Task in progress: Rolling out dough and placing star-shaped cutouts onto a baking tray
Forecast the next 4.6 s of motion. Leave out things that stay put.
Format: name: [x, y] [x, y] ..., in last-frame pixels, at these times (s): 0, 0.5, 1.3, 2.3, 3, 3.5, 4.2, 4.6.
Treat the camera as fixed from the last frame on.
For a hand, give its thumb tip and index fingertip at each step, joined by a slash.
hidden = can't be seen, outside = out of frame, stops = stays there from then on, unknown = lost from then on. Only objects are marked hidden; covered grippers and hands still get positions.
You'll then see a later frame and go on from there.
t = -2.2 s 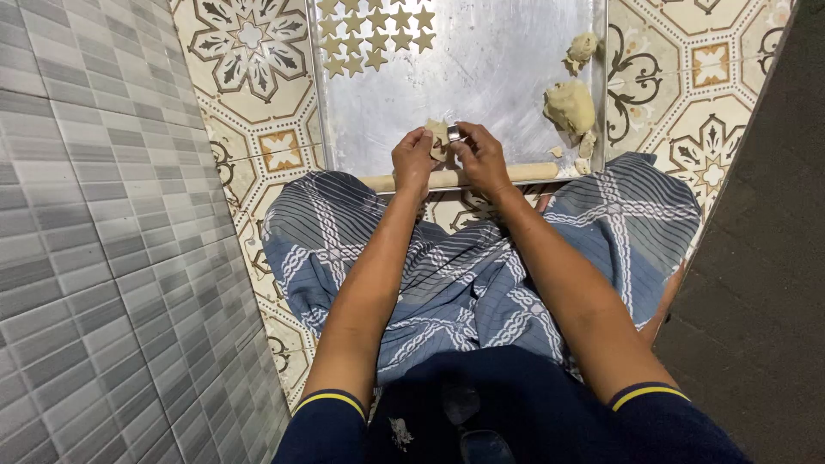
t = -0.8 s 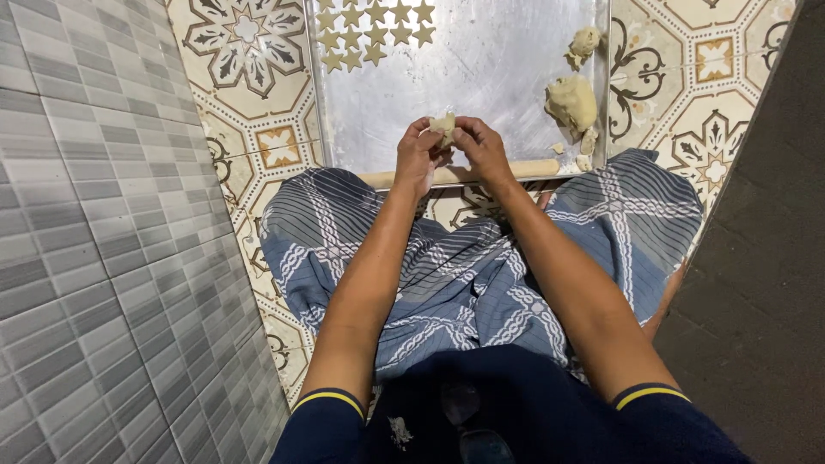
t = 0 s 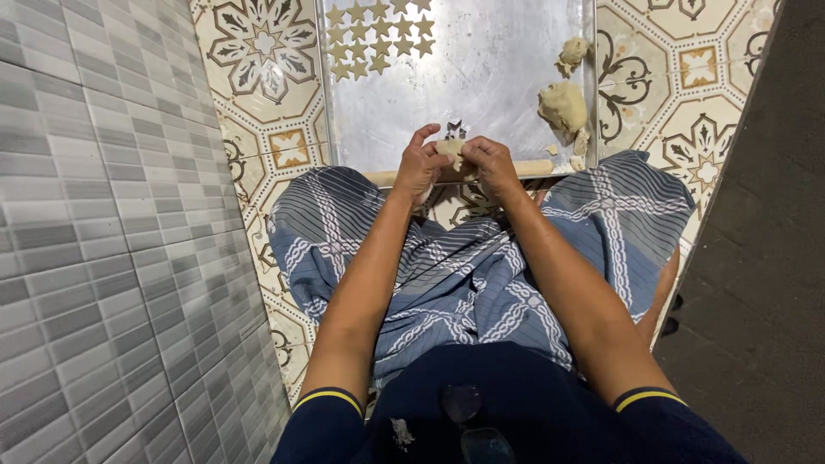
metal star-shaped cookie cutter: [455, 130] [455, 130] [449, 130] [442, 130] [440, 129] stops
small piece of dough: [450, 151] [451, 154] [432, 139] [429, 125] [428, 127] [427, 127] [430, 119] [430, 117]
left hand: [454, 159]/[437, 126] [455, 168]/[443, 123] [415, 140]/[407, 121] [417, 127]/[412, 122] [417, 130]/[412, 124] [417, 129]/[412, 123] [424, 123]/[426, 128] [422, 120]/[427, 129]
right hand: [464, 148]/[464, 151] [466, 147]/[464, 148] [462, 133]/[462, 122] [443, 144]/[441, 123] [442, 139]/[437, 118] stops

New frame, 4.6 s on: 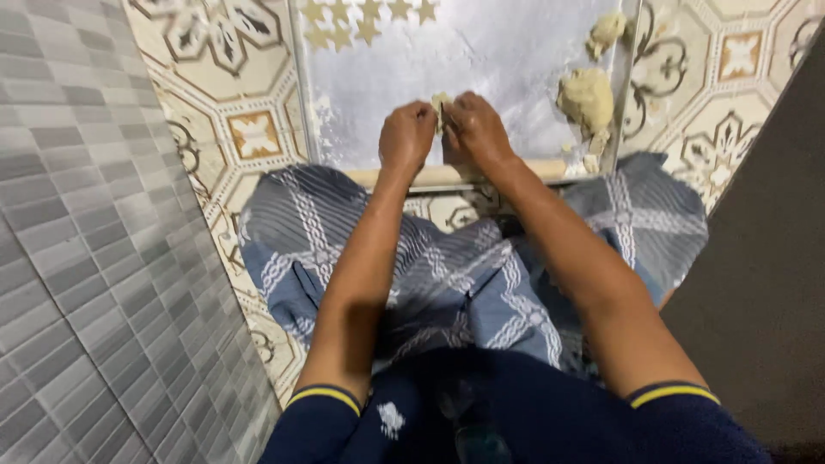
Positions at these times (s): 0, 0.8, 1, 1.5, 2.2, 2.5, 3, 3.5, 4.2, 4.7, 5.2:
metal star-shaped cookie cutter: [447, 119] [449, 121] [448, 120] [456, 125] [464, 138] [461, 140] [451, 129] [433, 125] [433, 117] [475, 168] [473, 187]
small piece of dough: [440, 107] [437, 118] [437, 117] [457, 132] [465, 146] [467, 152] [476, 141] [466, 128] [485, 131] stops
star-shaped dough cutout: hidden hidden hidden hidden hidden hidden hidden [431, 121] [430, 113] [448, 143] [467, 176]
left hand: [431, 113]/[436, 121] [424, 124]/[419, 114] [423, 121]/[422, 114] [456, 143]/[455, 134] [454, 136]/[453, 129] [461, 143]/[455, 136] [446, 131]/[442, 133] [425, 128]/[422, 126] [442, 131]/[426, 116] [478, 189]/[483, 173] [482, 199]/[481, 188]
right hand: [449, 127]/[446, 114] [451, 136]/[449, 119] [450, 134]/[449, 116] [460, 136]/[469, 81] [482, 148]/[476, 141] [479, 157]/[475, 151] [516, 150]/[513, 134] [473, 133]/[477, 109] [495, 136]/[499, 118] [477, 171]/[477, 149] [484, 179]/[468, 151]

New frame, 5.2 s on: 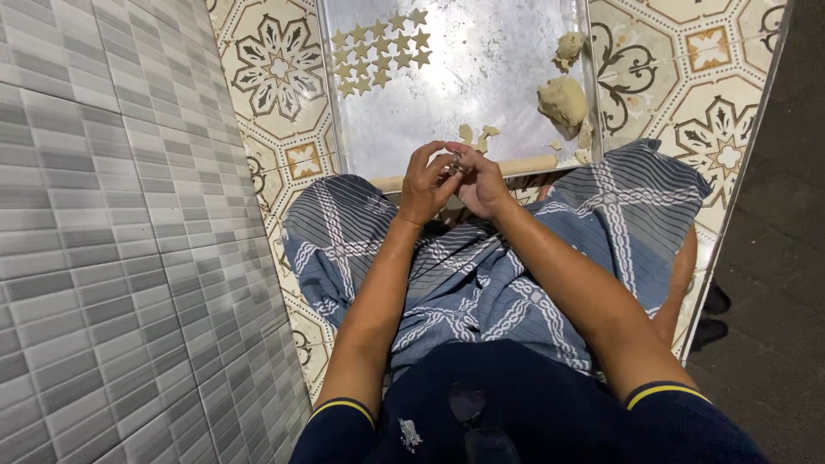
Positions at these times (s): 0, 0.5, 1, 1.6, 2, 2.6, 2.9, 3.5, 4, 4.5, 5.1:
metal star-shaped cookie cutter: [452, 165] [433, 165] [366, 103] [340, 60] stops
small piece of dough: [476, 137] [476, 137] [473, 129] hidden hidden hidden [426, 65] [419, 56] [407, 48] [418, 58] [445, 105]
star-shaped dough cutout: [454, 165] [455, 160] [435, 133] [435, 133] [430, 133] [422, 124] [405, 83] [400, 76] [394, 75] [398, 71] [394, 84]
left hand: [460, 172]/[455, 159] [448, 167]/[442, 153] [377, 108]/[361, 101] [349, 69]/[336, 64] [342, 64]/[333, 61] [340, 65]/[330, 62] [340, 66]/[331, 64] [341, 65]/[332, 64] [338, 66]/[329, 64] [336, 64]/[327, 62] [343, 66]/[334, 63]
right hand: [462, 158]/[449, 141] [472, 140]/[453, 152] [456, 140]/[457, 131] [429, 113]/[426, 109] [427, 119]/[420, 115] [424, 110]/[419, 108] [405, 73]/[403, 68] [399, 64]/[399, 63] [379, 66]/[385, 46] [395, 71]/[393, 61] [402, 70]/[398, 55]

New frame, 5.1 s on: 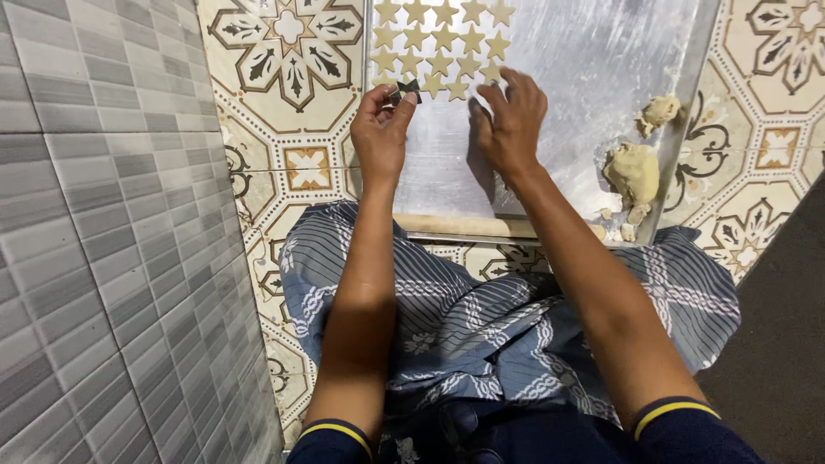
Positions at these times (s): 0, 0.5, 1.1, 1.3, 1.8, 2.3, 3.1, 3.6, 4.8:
metal star-shaped cookie cutter: [407, 92] [477, 185] [499, 251] [507, 274] stops
small piece of dough: [509, 150] [522, 199] [563, 273] [535, 266] [521, 253] [522, 267] stops
left hand: [412, 101]/[398, 88] [482, 186]/[470, 171] [524, 263]/[520, 237] [532, 261]/[538, 250] [518, 252]/[516, 240] [516, 260]/[525, 249] [519, 260]/[516, 244] [520, 266]/[522, 250] [521, 251]/[520, 254]
right hand: [477, 106]/[479, 90] [525, 227]/[534, 213] [562, 272]/[560, 262] [538, 274]/[538, 264] [534, 271]/[536, 256] [526, 271]/[530, 264] [533, 270]/[530, 261] [533, 270]/[529, 268] [528, 276]/[526, 261]

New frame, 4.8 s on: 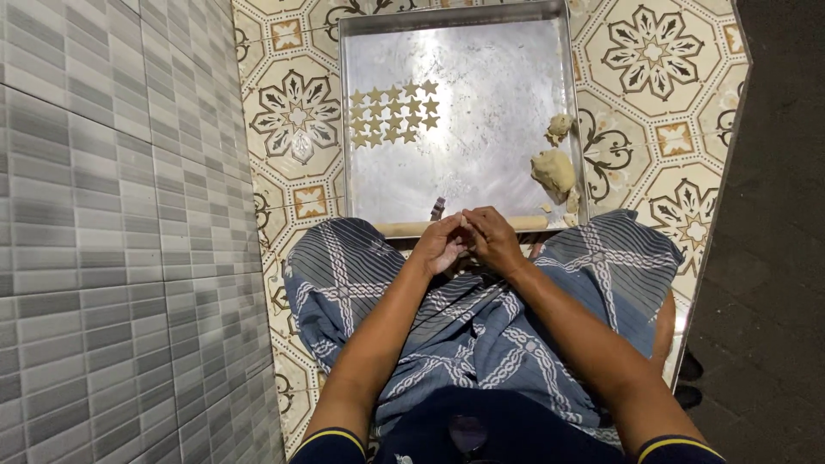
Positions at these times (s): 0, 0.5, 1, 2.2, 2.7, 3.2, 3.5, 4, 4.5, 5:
small piece of dough: [462, 222] [463, 224] [438, 211] [458, 228] [466, 230] [467, 224] [462, 229] [468, 225] [465, 226] [472, 221]
left hand: [462, 213]/[464, 218] [467, 219]/[474, 219] [439, 210]/[439, 202] [460, 224]/[468, 221] [468, 222]/[472, 229] [465, 223]/[471, 224] [464, 219]/[466, 227] [467, 217]/[478, 226] [465, 221]/[469, 228] [471, 219]/[477, 217]

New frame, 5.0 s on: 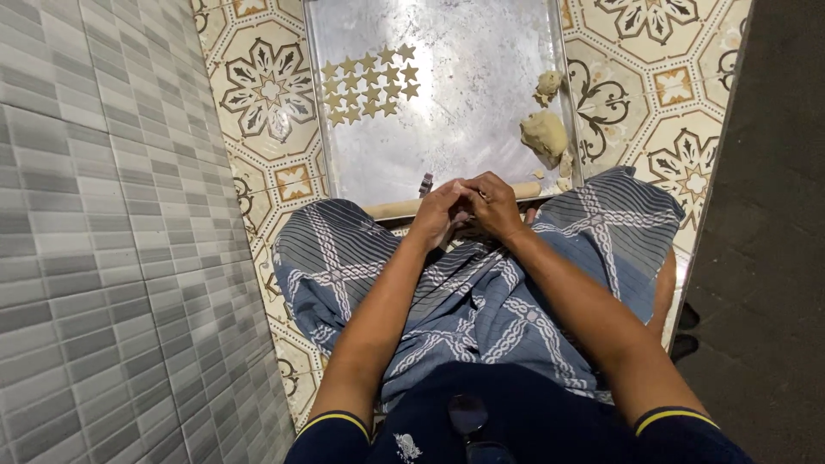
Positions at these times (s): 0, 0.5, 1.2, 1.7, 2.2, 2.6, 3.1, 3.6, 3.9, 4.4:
small piece of dough: [460, 187] [466, 179] [463, 177] hidden hidden hidden hidden [480, 233] [460, 191] [387, 184]
left hand: [459, 185]/[466, 182] [472, 173]/[471, 177] [453, 169]/[458, 174] [452, 175]/[462, 172] [452, 167]/[456, 166] [494, 176]/[494, 177] [416, 174]/[421, 169] [473, 237]/[482, 216] [460, 193]/[463, 180] [386, 184]/[388, 174]
right hand: [464, 192]/[460, 184] [466, 184]/[463, 169] [459, 181]/[461, 168] [641, 143]/[686, 164] [686, 184]/[701, 187] [551, 224]/[554, 227] [450, 224]/[439, 226] [613, 102]/[621, 100] [462, 203]/[459, 190] [441, 201]/[442, 196]

